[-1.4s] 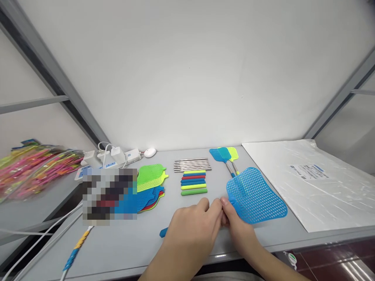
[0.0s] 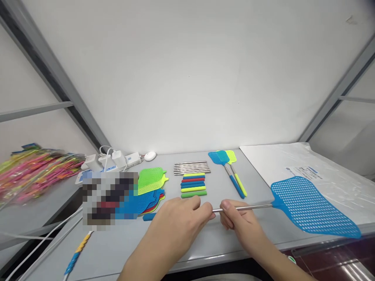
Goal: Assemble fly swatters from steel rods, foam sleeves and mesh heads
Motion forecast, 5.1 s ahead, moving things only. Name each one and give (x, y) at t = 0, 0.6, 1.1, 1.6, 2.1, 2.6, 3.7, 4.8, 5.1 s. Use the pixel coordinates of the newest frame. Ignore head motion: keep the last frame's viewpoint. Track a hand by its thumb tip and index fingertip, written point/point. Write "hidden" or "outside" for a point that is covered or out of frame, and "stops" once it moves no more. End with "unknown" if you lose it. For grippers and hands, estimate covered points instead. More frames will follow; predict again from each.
blue mesh swatter head: (311, 207) (331, 190) (317, 175) (366, 196) (358, 185) hidden hidden outside outside
telescopic rod with blue grip: (210, 211) (205, 205) (206, 194) (236, 203) (233, 208) (251, 205) (229, 229) (213, 231) (230, 225)
left hand: (208, 215)/(201, 220) (186, 211)/(175, 222) (189, 203)/(183, 215) (206, 208)/(196, 213) (168, 223)/(157, 232) (179, 213)/(164, 215) (139, 225)/(143, 256) (160, 223)/(164, 255) (124, 228)/(134, 259)
right hand: (222, 200)/(231, 225) (249, 186)/(264, 208) (244, 180)/(253, 200) (228, 193)/(240, 216) (258, 194)/(275, 215) (253, 190)/(264, 216) (240, 211)/(257, 237) (261, 207)/(276, 235) (275, 200)/(285, 228)

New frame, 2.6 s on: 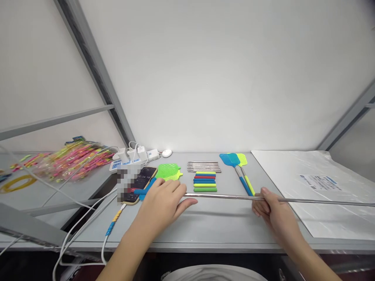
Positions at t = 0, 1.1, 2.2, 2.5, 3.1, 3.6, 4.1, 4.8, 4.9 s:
telescopic rod with blue grip: (258, 198) (236, 215) (223, 215) (238, 212) (293, 224) (296, 229) (300, 235) (271, 224) (270, 224)
left hand: (194, 198)/(182, 198) (164, 201)/(167, 225) (180, 202)/(182, 227) (154, 201)/(161, 224) (167, 205)/(181, 221) (179, 208)/(187, 232) (191, 211)/(202, 234) (162, 206)/(172, 228) (163, 207)/(173, 229)
right hand: (261, 187)/(270, 210) (248, 203)/(262, 227) (267, 202)/(280, 228) (281, 197)/(289, 223) (261, 206)/(270, 230) (253, 210)/(258, 234) (239, 215)/(246, 241) (261, 208)/(271, 235) (260, 208)/(271, 235)

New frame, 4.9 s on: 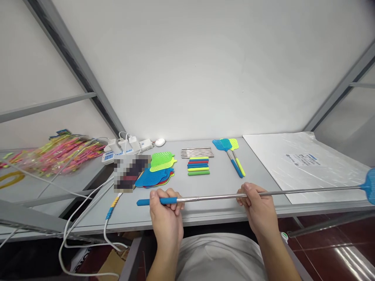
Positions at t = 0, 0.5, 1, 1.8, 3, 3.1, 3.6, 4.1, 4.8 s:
blue mesh swatter head: (370, 187) hidden hidden (337, 186) (284, 185) (282, 186) (263, 203) (270, 180) (255, 124)
telescopic rod with blue grip: (252, 194) (258, 199) (269, 212) (224, 196) (199, 194) (197, 196) (197, 196) (214, 190) (251, 166)
left hand: (155, 189)/(166, 207) (158, 192)/(171, 209) (181, 193)/(194, 210) (154, 191)/(167, 205) (158, 189)/(171, 199) (162, 189)/(174, 201) (189, 184)/(203, 200) (204, 185)/(205, 192) (227, 197)/(234, 192)
right hand: (245, 183)/(254, 204) (239, 188)/(243, 209) (217, 197)/(222, 218) (245, 186)/(251, 206) (278, 180)/(260, 165) (269, 183)/(256, 167) (247, 193)/(236, 175) (257, 178)/(245, 168) (245, 173)/(239, 171)

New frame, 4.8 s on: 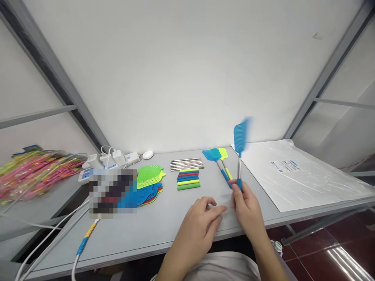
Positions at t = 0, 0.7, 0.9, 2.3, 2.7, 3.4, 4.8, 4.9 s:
blue mesh swatter head: (241, 136) (228, 153) stops
telescopic rod with blue grip: (240, 178) (235, 169) (233, 170) stops
left hand: (218, 214)/(225, 207) (177, 202)/(178, 197) (177, 202)/(177, 198) (186, 202)/(186, 198) (230, 194)/(230, 178) (233, 185)/(233, 175) stops
right hand: (235, 185)/(229, 183) (235, 172)/(235, 168) (234, 173)/(233, 172) (240, 186)/(239, 174) (240, 184)/(238, 175) (239, 184)/(235, 180) stops

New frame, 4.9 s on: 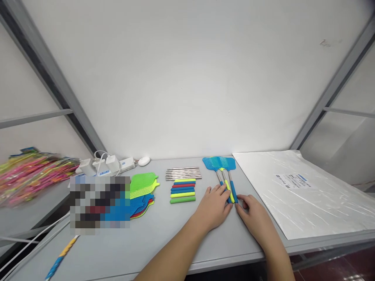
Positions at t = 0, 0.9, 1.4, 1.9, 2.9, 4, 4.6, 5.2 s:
steel rod: hidden hidden hidden hidden (179, 164) hidden (234, 210) (234, 212)
green foam sleeve: (183, 200) (183, 200) (183, 200) (183, 200) (183, 200) (184, 198) (185, 212) (189, 226)
left hand: (232, 204)/(233, 193) (231, 204)/(235, 194) (228, 205)/(233, 192) (173, 206)/(180, 202) (170, 209)/(177, 201) (179, 213)/(182, 203) (180, 217)/(183, 211) (180, 233)/(187, 231)
right hand: (239, 203)/(236, 197) (239, 202)/(236, 196) (239, 203)/(237, 195) (208, 183)/(206, 179) (180, 164)/(181, 166) unknown

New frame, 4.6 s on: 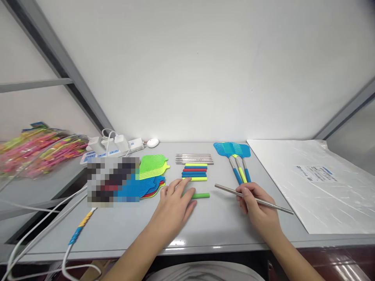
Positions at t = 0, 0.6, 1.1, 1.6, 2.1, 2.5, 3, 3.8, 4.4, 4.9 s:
steel rod: (254, 199) (254, 201) (249, 202) (233, 216) (188, 193) (185, 194) (188, 194) (186, 199) (200, 201) (224, 190)
green foam sleeve: (197, 196) (202, 210) (200, 210) (203, 217) (190, 208) (182, 214) (187, 214) (190, 213) (193, 213) (215, 200)
yellow foam sleeve: (195, 180) (195, 180) (195, 180) (195, 180) (195, 180) (195, 180) (195, 180) (195, 180) (195, 180) (197, 193)
left hand: (192, 200)/(195, 194) (194, 216)/(200, 214) (192, 216)/(201, 212) (198, 220)/(205, 219) (192, 215)/(197, 210) (180, 208)/(181, 191) (179, 194)/(186, 175) (192, 189)/(203, 188) (176, 204)/(178, 190) (197, 208)/(198, 205)
right hand: (243, 190)/(237, 193) (248, 188)/(241, 200) (246, 189)/(241, 201) (217, 216)/(217, 215) (184, 178)/(178, 192) (179, 171)/(186, 192) (180, 180)/(184, 195) (181, 190)/(178, 204) (202, 180)/(204, 199) (230, 169)/(228, 189)

